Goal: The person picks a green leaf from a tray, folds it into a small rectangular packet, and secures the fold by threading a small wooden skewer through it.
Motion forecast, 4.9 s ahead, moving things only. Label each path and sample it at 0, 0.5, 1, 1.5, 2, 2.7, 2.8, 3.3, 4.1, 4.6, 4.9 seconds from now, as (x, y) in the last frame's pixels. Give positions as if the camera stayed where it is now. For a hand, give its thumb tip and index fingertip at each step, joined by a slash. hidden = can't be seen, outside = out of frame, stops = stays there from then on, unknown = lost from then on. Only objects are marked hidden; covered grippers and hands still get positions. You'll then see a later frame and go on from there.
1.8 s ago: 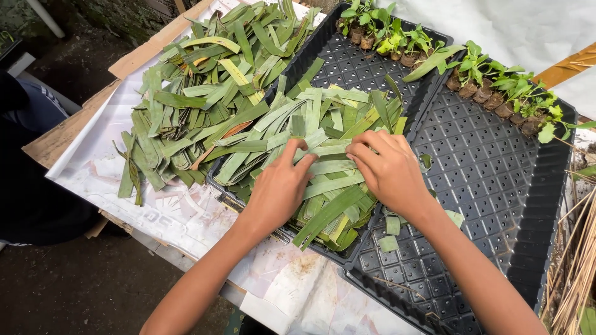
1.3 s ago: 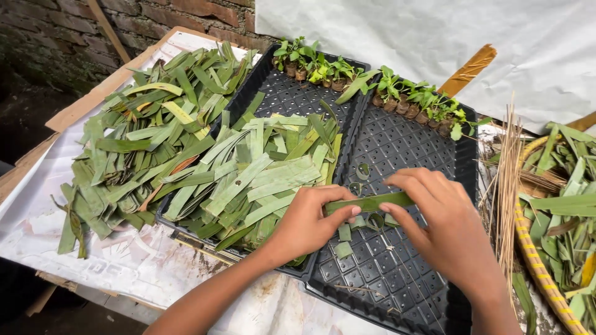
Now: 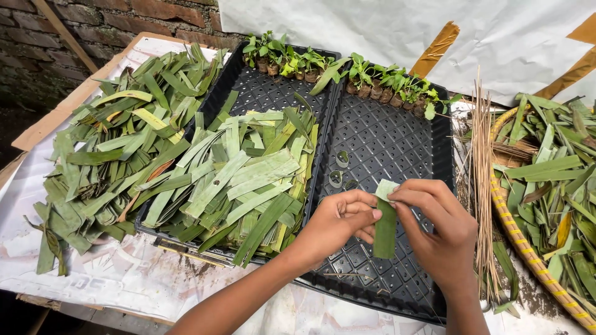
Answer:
green leaf strip: (386, 219) (406, 188) (408, 190) (397, 189) (392, 180) (410, 177) (415, 174) (415, 174) (409, 173) (409, 175) (400, 175)
left hand: (381, 213)/(382, 210) (406, 182)/(404, 180) (401, 188)/(409, 189) (390, 174)/(403, 173) (386, 172)/(398, 164) (395, 174)/(402, 161) (394, 171)/(398, 163) (404, 181)/(407, 176) (398, 179)/(405, 170) (400, 183)/(406, 174) (392, 180)/(398, 176)
right hand: (397, 201)/(392, 198) (421, 193)/(419, 186) (416, 189)/(422, 169) (412, 189)/(407, 178) (390, 211)/(399, 174) (413, 183)/(416, 189) (420, 180)/(421, 186) (422, 179)/(419, 190) (412, 176)/(409, 183) (413, 177)/(412, 190) (406, 177)/(405, 192)

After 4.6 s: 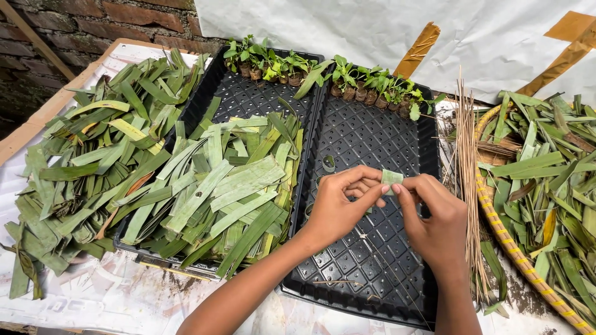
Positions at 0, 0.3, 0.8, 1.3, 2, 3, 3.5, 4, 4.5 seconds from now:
green leaf strip: (392, 180) (383, 180) (374, 174) (365, 165) (376, 175) (380, 173) (384, 175) (379, 180) (375, 182)
thin wooden skewer: hidden (384, 256) (370, 233) (387, 194) (379, 197) (385, 187) (384, 188) (389, 187) (384, 188)
left hand: (384, 188)/(389, 179) (376, 185)/(382, 181) (367, 180)/(372, 178) (361, 169)/(361, 171) (372, 180)/(372, 182) (377, 185)/(379, 179) (378, 186)/(380, 182) (372, 177)/(376, 179) (371, 178)/(370, 185)
right hand: (396, 182)/(396, 195) (390, 182)/(389, 197) (377, 243)/(390, 253) (410, 211)/(416, 222) (377, 205)/(372, 205) (395, 190)/(388, 195) (394, 189)/(388, 196) (394, 190)/(392, 201) (392, 191)/(388, 203)

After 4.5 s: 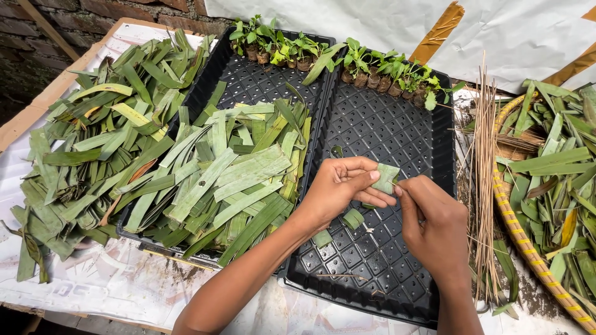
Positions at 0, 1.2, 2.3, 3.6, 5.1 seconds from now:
green leaf strip: (252, 169) (252, 169) (252, 169) (252, 169) (247, 192)
thin wooden skewer: (396, 185) (395, 182) (394, 182) hidden (426, 217)
left hand: (381, 174)/(380, 181) (387, 183)/(385, 174) (384, 176)/(379, 178) (356, 189)/(369, 188) (205, 168)/(211, 161)
right hand: (404, 188)/(398, 201) (399, 185)/(396, 197) (403, 183)/(400, 191) (389, 196)/(386, 194) (260, 184)/(256, 195)

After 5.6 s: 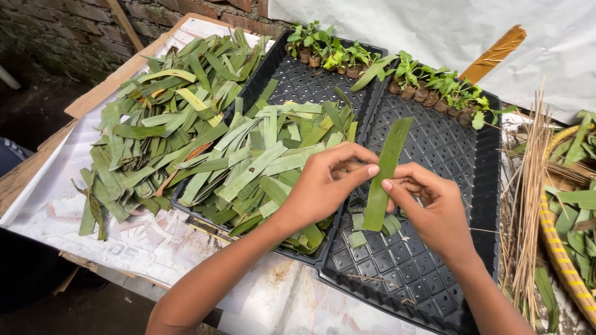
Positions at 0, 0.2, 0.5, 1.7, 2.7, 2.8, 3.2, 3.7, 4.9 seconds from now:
green leaf strip: (386, 173) (420, 200) (442, 230) (401, 210) (438, 193) (441, 196) (441, 194) (450, 197) (426, 180)
thin wooden skewer: (486, 231) (486, 231) (486, 231) (486, 231) hidden hidden hidden hidden (429, 216)
left hand: (371, 169)/(377, 161) (413, 194)/(420, 200) (440, 226)/(440, 227) (386, 195)/(398, 189) (428, 187)/(436, 182) (433, 191)/(440, 186) (432, 182)/(437, 174) (450, 209)/(447, 198) (424, 182)/(425, 183)
right hand: (386, 186)/(377, 179) (431, 206)/(434, 199) (491, 205)/(487, 204) (408, 215)/(405, 203) (442, 203)/(448, 201) (443, 199)/(451, 202) (447, 198)/(448, 200) (452, 201)/(451, 202) (439, 220)/(438, 230)

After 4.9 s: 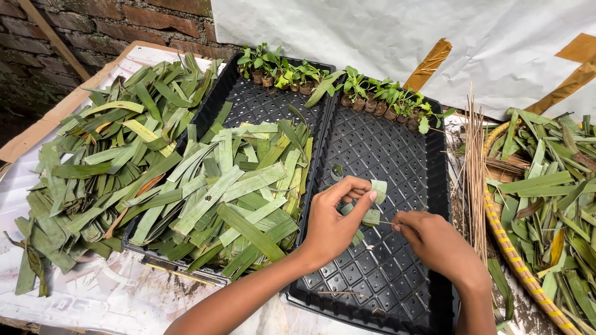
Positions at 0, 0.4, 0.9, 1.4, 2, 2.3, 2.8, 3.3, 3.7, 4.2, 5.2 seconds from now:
green leaf strip: (377, 192) (370, 187) (364, 181) (376, 199) (383, 197) (385, 198) (386, 203) (388, 201) (385, 200) (380, 202) (383, 207)
thin wooden skewer: (388, 223) (392, 208) (387, 203) (378, 216) (389, 211) (392, 211) (392, 215) (389, 213) (389, 211) (391, 207) (394, 212)
left hand: (373, 194)/(375, 196) (366, 186)/(367, 187) (359, 182)/(359, 179) (374, 199)/(373, 196) (382, 212)/(384, 205) (385, 216)/(386, 210) (385, 220)/(387, 214) (381, 213)/(387, 208) (379, 207)/(382, 205) (374, 197)/(378, 199) (377, 204)/(379, 206)
right hand: (398, 226)/(398, 236) (418, 220)/(410, 223) (411, 217)/(401, 218) (382, 219)/(378, 225) (395, 215)/(387, 221) (399, 216)/(391, 219) (396, 220)/(392, 216) (393, 216)/(388, 219) (394, 216)/(388, 223) stops

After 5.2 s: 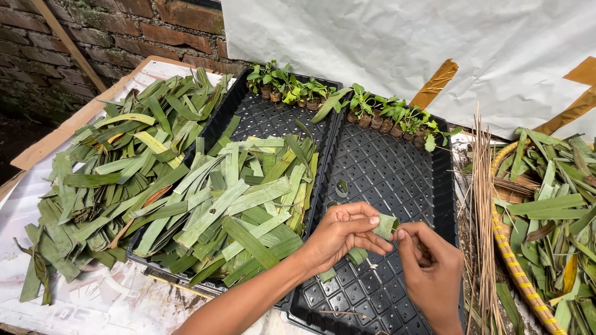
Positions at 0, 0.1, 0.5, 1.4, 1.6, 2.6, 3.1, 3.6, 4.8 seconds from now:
green leaf strip: (386, 226) (385, 226) (385, 228) (384, 221) (384, 221) (371, 209) (378, 212) (380, 215) (368, 216)
thin wooden skewer: (397, 232) (397, 232) (393, 232) (391, 226) (389, 227) (380, 224) (383, 227) (385, 229) (382, 232)
left hand: (380, 222)/(382, 225) (379, 223)/(381, 225) (381, 223)/(385, 227) (383, 223)/(385, 220) (384, 228)/(384, 219) (369, 213)/(368, 215) (376, 219)/(374, 219) (377, 221)/(377, 221) (372, 223)/(368, 217)
right hand: (401, 233)/(392, 243) (400, 234)/(392, 243) (396, 234)/(392, 240) (395, 230)/(391, 238) (394, 229)/(391, 237) (375, 246)/(380, 241) (381, 250)/(385, 257) (381, 252)/(390, 261) (390, 244)/(391, 248)

